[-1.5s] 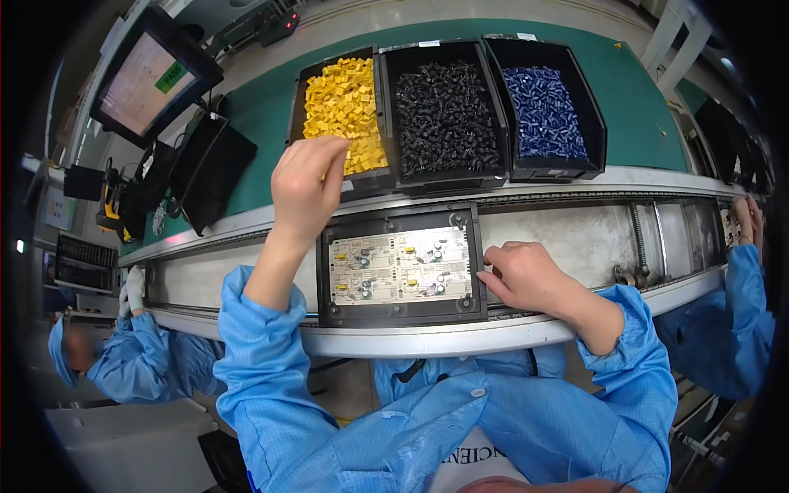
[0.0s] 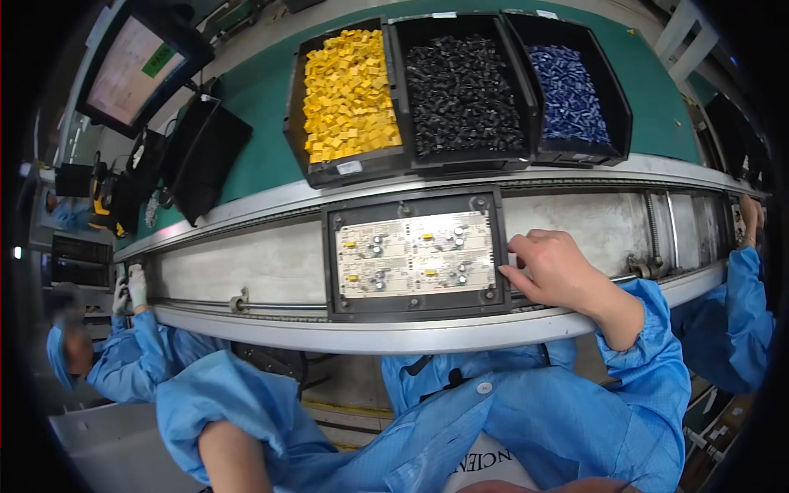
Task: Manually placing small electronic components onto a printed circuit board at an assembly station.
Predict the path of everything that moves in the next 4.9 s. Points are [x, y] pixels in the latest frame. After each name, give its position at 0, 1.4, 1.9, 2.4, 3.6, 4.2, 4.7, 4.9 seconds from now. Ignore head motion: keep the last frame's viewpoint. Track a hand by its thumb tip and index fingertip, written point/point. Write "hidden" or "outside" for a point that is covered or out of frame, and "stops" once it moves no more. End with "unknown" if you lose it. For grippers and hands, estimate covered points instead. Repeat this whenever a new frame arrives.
yellow box capacitor: hidden hidden hidden hidden hidden [375, 201] [439, 263] [442, 247]
right hand: [509, 272]/[520, 260] [501, 282]/[507, 260] [490, 283]/[506, 264] [557, 182]/[556, 169] [543, 162]/[540, 158] [502, 219]/[490, 219] [508, 229]/[498, 227] [508, 228]/[499, 226]

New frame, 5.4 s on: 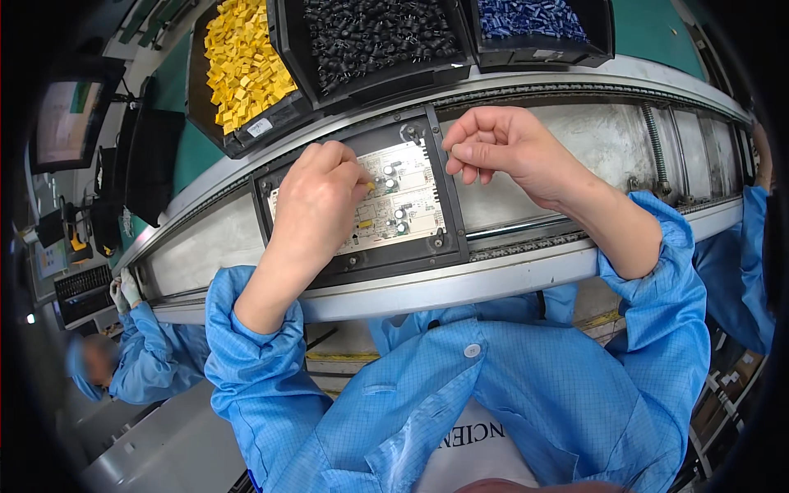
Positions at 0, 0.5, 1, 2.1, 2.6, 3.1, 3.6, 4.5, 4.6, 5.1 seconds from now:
yellow box capacitor: hidden hidden hidden [273, 161] [286, 173] [289, 169] [310, 169] [393, 224] [392, 223] [376, 229]
small blue capacitor: hidden hidden [434, 155] [401, 171] [388, 175] [374, 178] stops
left hand: [362, 192]/[361, 184] [367, 189]/[364, 184] [243, 66]/[238, 56] [299, 154]/[298, 128] [316, 163]/[317, 146] [320, 165]/[323, 150] [324, 170]/[328, 153] [381, 230]/[380, 219] [381, 228]/[380, 217] [392, 225]/[395, 217]

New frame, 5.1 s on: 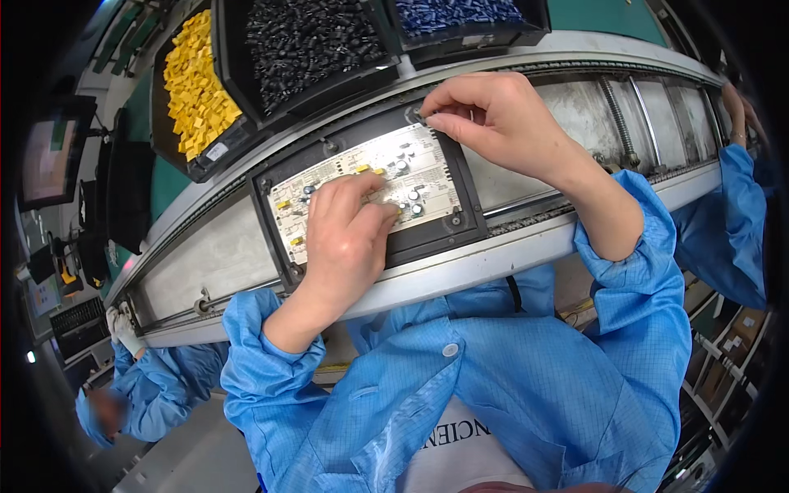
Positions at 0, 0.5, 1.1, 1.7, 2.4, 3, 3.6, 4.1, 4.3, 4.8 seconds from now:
yellow box capacitor: [376, 223] [361, 230] stops
yellow box capacitor: hidden hidden hidden hidden hidden [232, 172] [237, 177] [240, 182] [242, 183] [290, 207]
small blue capacitor: [423, 121] [424, 127] [426, 134] [414, 159] [418, 171] [414, 200] stops
left hand: [384, 220]/[387, 211] [253, 162]/[249, 149] [219, 103]/[217, 95] [220, 173]/[221, 166] [228, 172]/[229, 162] [233, 171]/[236, 160] unknown
right hand: [434, 123]/[426, 110] [440, 112]/[438, 122] [430, 126]/[415, 128] [429, 157]/[420, 148] [432, 177]/[422, 163] [432, 196]/[413, 185] [432, 203]/[418, 194] [455, 31]/[447, 18] [453, 7]/outside [463, 9]/outside

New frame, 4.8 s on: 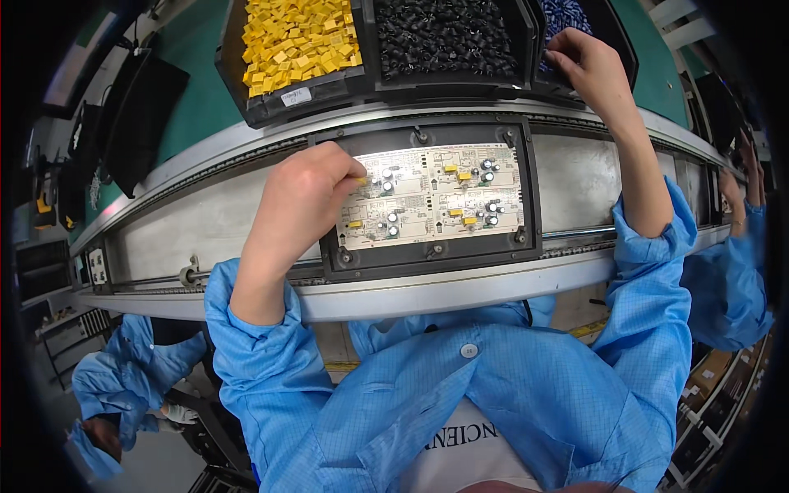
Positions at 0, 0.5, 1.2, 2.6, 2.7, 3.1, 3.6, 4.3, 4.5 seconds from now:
yellow box capacitor: hidden hidden hidden [286, 155] [288, 158] [283, 161] [334, 186] [388, 224] [393, 226]
small blue capacitor: hidden hidden [515, 157] [411, 173] [405, 174] [398, 174] [420, 172] stops
left hand: [356, 185]/[355, 176] [359, 191]/[359, 182] [310, 126]/[315, 114] [298, 157]/[293, 153] [305, 161]/[296, 158] [306, 162]/[302, 156] [350, 184]/[355, 174] [377, 226]/[379, 217] [379, 229]/[381, 220]
right hand: [553, 53]/[555, 45] [576, 103]/[571, 92] [514, 159]/[503, 159] [431, 184]/[424, 177] [427, 177]/[418, 166] [423, 177]/[413, 164] [541, 47]/[536, 37] [546, 39]/[544, 35] [553, 66]/[545, 61]

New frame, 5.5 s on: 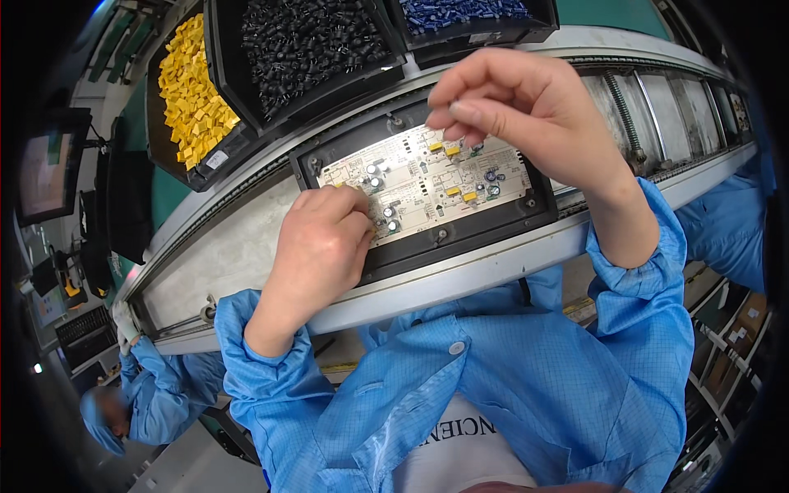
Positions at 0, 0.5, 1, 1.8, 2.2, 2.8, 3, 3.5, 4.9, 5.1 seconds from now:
yellow box capacitor: [337, 241] [319, 247] stops
left hand: [364, 236]/[363, 231] [338, 211]/[338, 194] [338, 203]/[334, 187] [350, 220]/[348, 211] [312, 222]/[307, 224] [265, 130]/[268, 121] [292, 76]/[300, 71] [300, 107]/[294, 100] [307, 190]/[310, 183] [309, 189]/[313, 184]
right hand: [457, 110]/[433, 98] [434, 189]/[417, 182] [445, 198]/[435, 190] [438, 199]/[426, 191] [359, 53]/[351, 47] [366, 102]/[356, 90] [385, 132]/[372, 123] [406, 143]/[406, 140] [337, 56]/[331, 51] [338, 51]/[330, 47]

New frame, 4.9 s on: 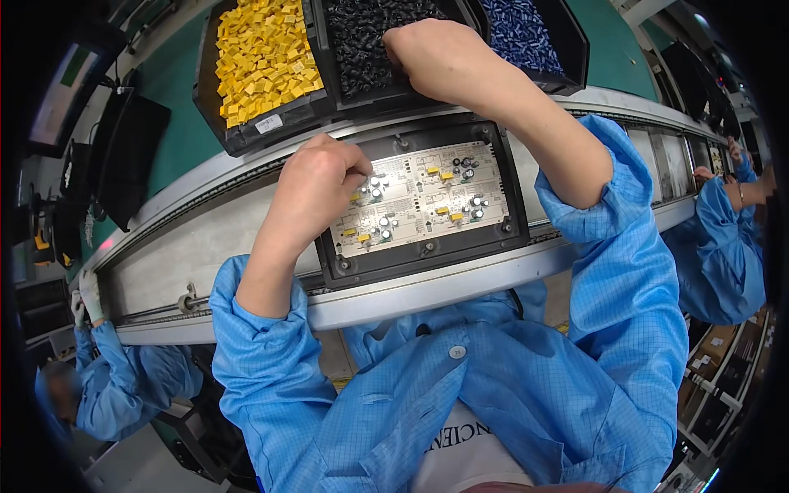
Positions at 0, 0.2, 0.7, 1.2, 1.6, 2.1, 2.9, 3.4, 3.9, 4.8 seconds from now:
small black cylindrical component: hidden hidden hidden [457, 124] [480, 126] [468, 142] [463, 187] [466, 201] [468, 206] hidden
small black cylindrical component: hidden hidden hidden hidden hidden hidden [363, 70] [344, 155] [357, 166] [385, 212]
left hand: [356, 178]/[361, 172] [358, 178]/[364, 173] [357, 183]/[369, 165] [358, 184]/[372, 164] [353, 186]/[369, 164] [351, 139]/[359, 123] [355, 80]/[365, 65] [336, 160]/[343, 147] [350, 170]/[357, 159] [374, 219]/[391, 202]
right hand: [414, 64]/[408, 59] [419, 60]/[410, 55] [378, 81]/[380, 73] [463, 127]/[465, 120] [485, 128]/[487, 121] [475, 146]/[473, 137] [473, 187]/[466, 179] [473, 195]/[476, 189] [470, 194]/[484, 189] [468, 182]/[487, 175]

